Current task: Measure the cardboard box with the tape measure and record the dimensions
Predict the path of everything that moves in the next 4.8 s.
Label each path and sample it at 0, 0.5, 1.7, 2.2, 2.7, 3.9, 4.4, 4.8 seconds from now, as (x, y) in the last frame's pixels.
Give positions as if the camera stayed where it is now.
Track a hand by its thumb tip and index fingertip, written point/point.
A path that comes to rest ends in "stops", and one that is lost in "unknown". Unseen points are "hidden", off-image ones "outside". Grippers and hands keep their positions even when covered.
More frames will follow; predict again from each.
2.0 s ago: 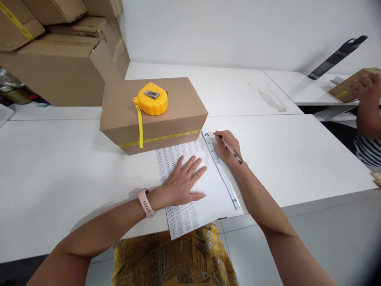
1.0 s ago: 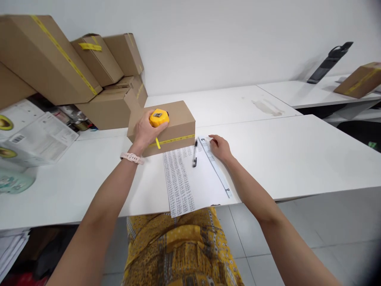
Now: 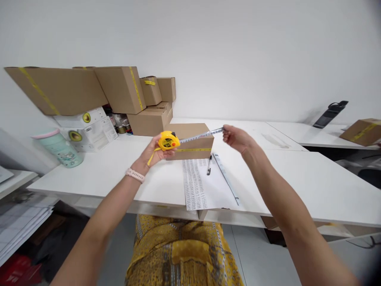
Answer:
yellow tape measure: (168, 141) (149, 126) (155, 130) (163, 136) (200, 153) (199, 147) (201, 150) (199, 151)
left hand: (163, 134)/(173, 139) (147, 119)/(151, 124) (153, 123)/(158, 126) (162, 135)/(165, 132) (202, 142)/(201, 146) (202, 136)/(200, 141) (206, 142)/(199, 143) (203, 142)/(198, 144)
right hand: (221, 125)/(224, 129) (212, 127)/(215, 127) unknown

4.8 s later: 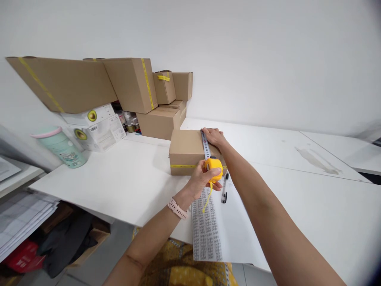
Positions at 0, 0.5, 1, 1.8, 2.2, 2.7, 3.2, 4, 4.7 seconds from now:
yellow tape measure: (214, 169) (198, 158) (161, 171) (161, 152) (204, 198) (218, 205) (205, 203) (203, 208) (201, 207)
cardboard box with yellow tape stripe: (195, 152) (195, 152) (195, 152) (207, 153) (205, 151) (203, 149) stops
left hand: (223, 168)/(214, 164) (210, 165)/(198, 148) (170, 180)/(159, 157) (169, 158)/(159, 143) (210, 215)/(202, 181) (226, 220)/(216, 194) (211, 215)/(206, 192) (209, 226)/(203, 197) (204, 224)/(203, 195)
right hand: (202, 129)/(199, 133) (209, 122)/(206, 126) (229, 129)/(225, 130) (231, 138)/(234, 134) (231, 142)/(230, 126) (227, 140)/(226, 131) (227, 142)/(220, 130) (216, 141)/(208, 129) (216, 140)/(210, 129)

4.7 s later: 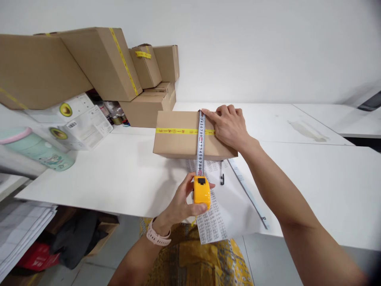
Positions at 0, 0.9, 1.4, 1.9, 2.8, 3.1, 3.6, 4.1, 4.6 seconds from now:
yellow tape measure: (201, 192) (212, 242) (200, 218) (145, 130) (159, 125) (190, 127) (194, 126) stops
black and clear pen: (221, 172) (221, 172) (221, 172) (221, 172) (225, 171) (236, 164) (270, 161) (250, 165) (239, 166)
left hand: (206, 208)/(202, 180) (217, 282)/(217, 225) (206, 239)/(203, 199) (139, 122)/(152, 126) (174, 132)/(159, 116) (196, 137)/(190, 118) (204, 144)/(204, 126) (228, 210)/(230, 183) (230, 210)/(229, 185)
right hand: (210, 122)/(202, 110) (229, 151)/(223, 143) (213, 195)/(204, 191) (232, 117)/(218, 123) (220, 164)/(221, 160) (234, 159)/(228, 156) (266, 150)/(251, 160) (225, 162)/(228, 165) (215, 165)/(221, 168)

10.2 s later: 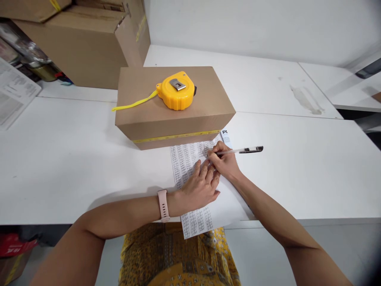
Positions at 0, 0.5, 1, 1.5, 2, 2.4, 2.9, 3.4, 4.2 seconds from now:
yellow tape measure: (177, 91) (177, 91) (176, 92) (175, 95) (156, 103) (70, 84) (95, 87) (92, 89) (175, 134)
black and clear pen: (237, 151) (246, 159) (212, 181) stops
left hand: (219, 191)/(218, 170) (219, 190)/(218, 171) (199, 112)/(202, 87) (202, 61)/(194, 63) (161, 84)/(165, 82) (37, 62)/(51, 74) (74, 66)/(87, 78) (57, 65)/(80, 71) (167, 118)/(178, 135)
right hand: (209, 153)/(216, 155) (218, 153)/(217, 153) (226, 161)/(210, 158) (258, 136)/(241, 132) (211, 53)/(211, 104) (232, 79)/(231, 92) (207, 84)/(209, 98) (217, 75)/(213, 91) (173, 49)/(169, 54)

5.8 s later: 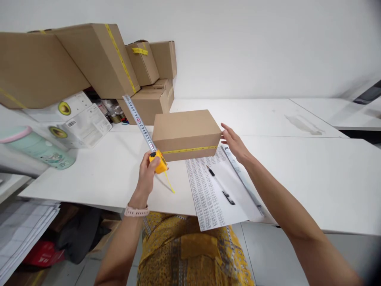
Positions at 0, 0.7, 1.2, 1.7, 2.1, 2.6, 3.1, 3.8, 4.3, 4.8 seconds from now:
yellow tape measure: (158, 162) (164, 136) (187, 156) (188, 165) (194, 167) (190, 190) (199, 213) (191, 175) (192, 167) (187, 166)
cardboard box with yellow tape stripe: (186, 135) (190, 121) (190, 121) (190, 121) (190, 121) (188, 128) (186, 132) stops
black and clear pen: (220, 185) (220, 185) (220, 185) (220, 185) (220, 185) (220, 185) (220, 185) (221, 184) (264, 166) (235, 153)
left hand: (160, 158)/(157, 155) (170, 131)/(164, 126) (191, 147)/(195, 151) (193, 159)/(195, 158) (199, 161)/(198, 159) (195, 194)/(195, 178) (207, 228)/(204, 203) (197, 185)/(188, 157) (192, 172)/(197, 161) (220, 189)/(217, 175)
right hand: (224, 130)/(220, 123) (210, 95)/(208, 101) (209, 100)/(202, 93) (203, 104)/(195, 97) (203, 103)/(196, 98) (196, 115)/(198, 105) (226, 125)/(215, 129) (212, 175)/(218, 174) (242, 160)/(238, 155) (215, 156)/(218, 161)

